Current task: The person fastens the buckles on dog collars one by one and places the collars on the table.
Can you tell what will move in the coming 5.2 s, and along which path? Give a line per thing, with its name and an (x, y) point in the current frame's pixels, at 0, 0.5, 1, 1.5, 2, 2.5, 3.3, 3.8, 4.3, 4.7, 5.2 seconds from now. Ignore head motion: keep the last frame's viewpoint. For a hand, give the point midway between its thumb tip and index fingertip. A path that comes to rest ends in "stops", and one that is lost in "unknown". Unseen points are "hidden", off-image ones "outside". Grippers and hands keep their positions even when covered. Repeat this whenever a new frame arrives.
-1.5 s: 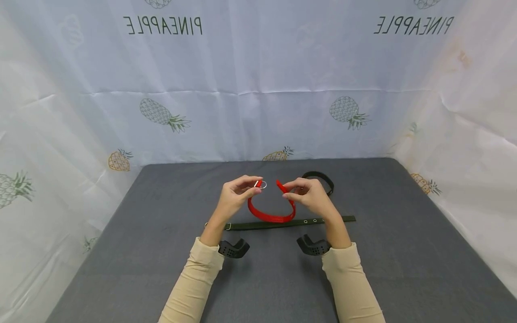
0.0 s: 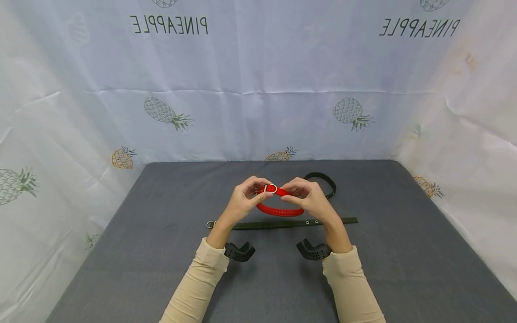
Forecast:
red dog collar: (280, 213) (280, 218) (281, 223) (280, 224) (279, 221) (277, 215) (278, 219) (278, 221) (278, 219) stops

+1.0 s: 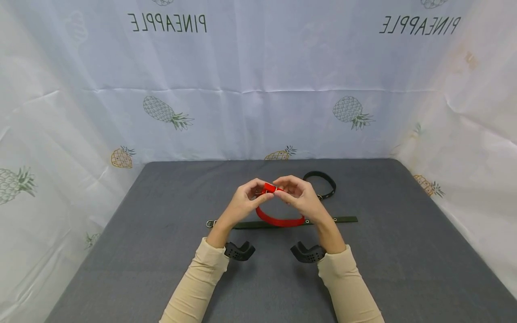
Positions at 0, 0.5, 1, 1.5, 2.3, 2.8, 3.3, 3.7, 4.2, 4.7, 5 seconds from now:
left hand: (273, 196) (274, 195) (270, 190) (270, 192) (273, 195) (272, 191) (273, 192) (272, 192) (269, 190) (264, 187) (264, 187)

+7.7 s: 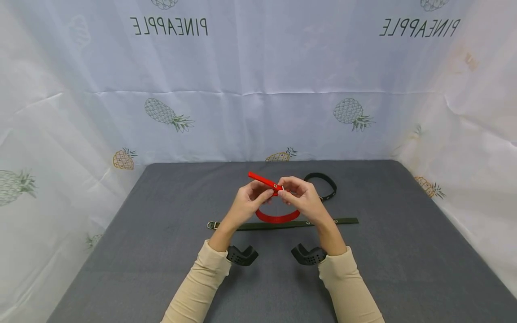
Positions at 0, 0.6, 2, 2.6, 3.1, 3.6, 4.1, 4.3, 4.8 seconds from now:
red dog collar: (277, 220) (276, 221) (276, 222) (275, 213) (275, 214) (274, 212) stops
right hand: (278, 191) (276, 190) (278, 190) (285, 184) (284, 183) (281, 187) (284, 191) (283, 192) (280, 194)

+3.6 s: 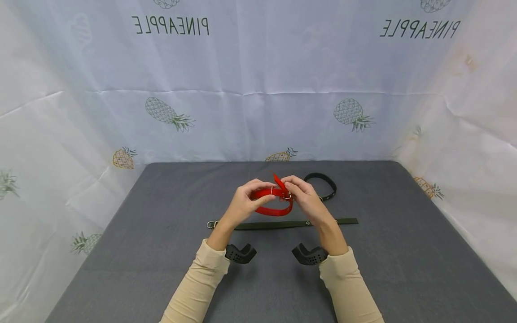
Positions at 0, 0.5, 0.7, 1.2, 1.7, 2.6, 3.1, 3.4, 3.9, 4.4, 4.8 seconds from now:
left hand: (275, 194) (274, 194) (273, 195) (273, 195) (274, 195) (273, 195) (271, 192) (266, 186) (264, 188) (263, 190) (255, 185)
right hand: (282, 186) (284, 190) (283, 191) (280, 193) (278, 196) (280, 195) (282, 192) (283, 192) (289, 193) (289, 194) (284, 190)

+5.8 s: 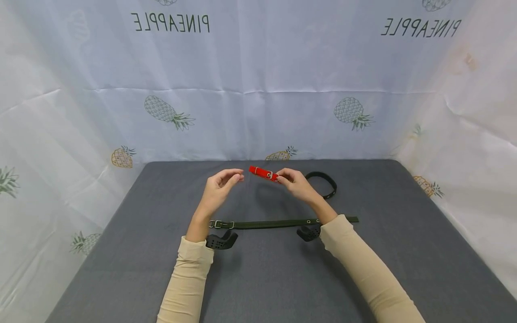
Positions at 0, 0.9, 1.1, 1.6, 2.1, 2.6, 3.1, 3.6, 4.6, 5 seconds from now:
left hand: (241, 176) (240, 175) (240, 175) (241, 176) (241, 176) (242, 176) (244, 175) (240, 185) (227, 221) (223, 228)
right hand: (276, 180) (271, 185) (270, 186) (268, 191) (266, 194) (267, 192) (278, 188) (299, 195) (337, 218) (338, 224)

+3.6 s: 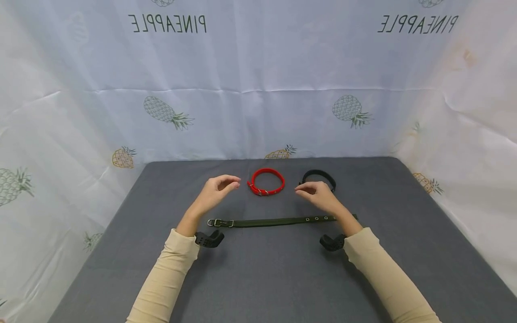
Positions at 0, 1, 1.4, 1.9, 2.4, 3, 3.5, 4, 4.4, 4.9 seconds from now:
olive green dog collar: (280, 221) (280, 221) (280, 221) (280, 220) (278, 215) (276, 203) (276, 192) stops
left hand: (238, 184) (226, 219) (223, 226) (222, 224) (220, 217) (216, 206) (217, 200) (224, 193) (231, 191) (245, 185)
right hand: (297, 193) (335, 216) (337, 222) (337, 223) (338, 218) (338, 208) (342, 203) (338, 186) (329, 180) (312, 180)

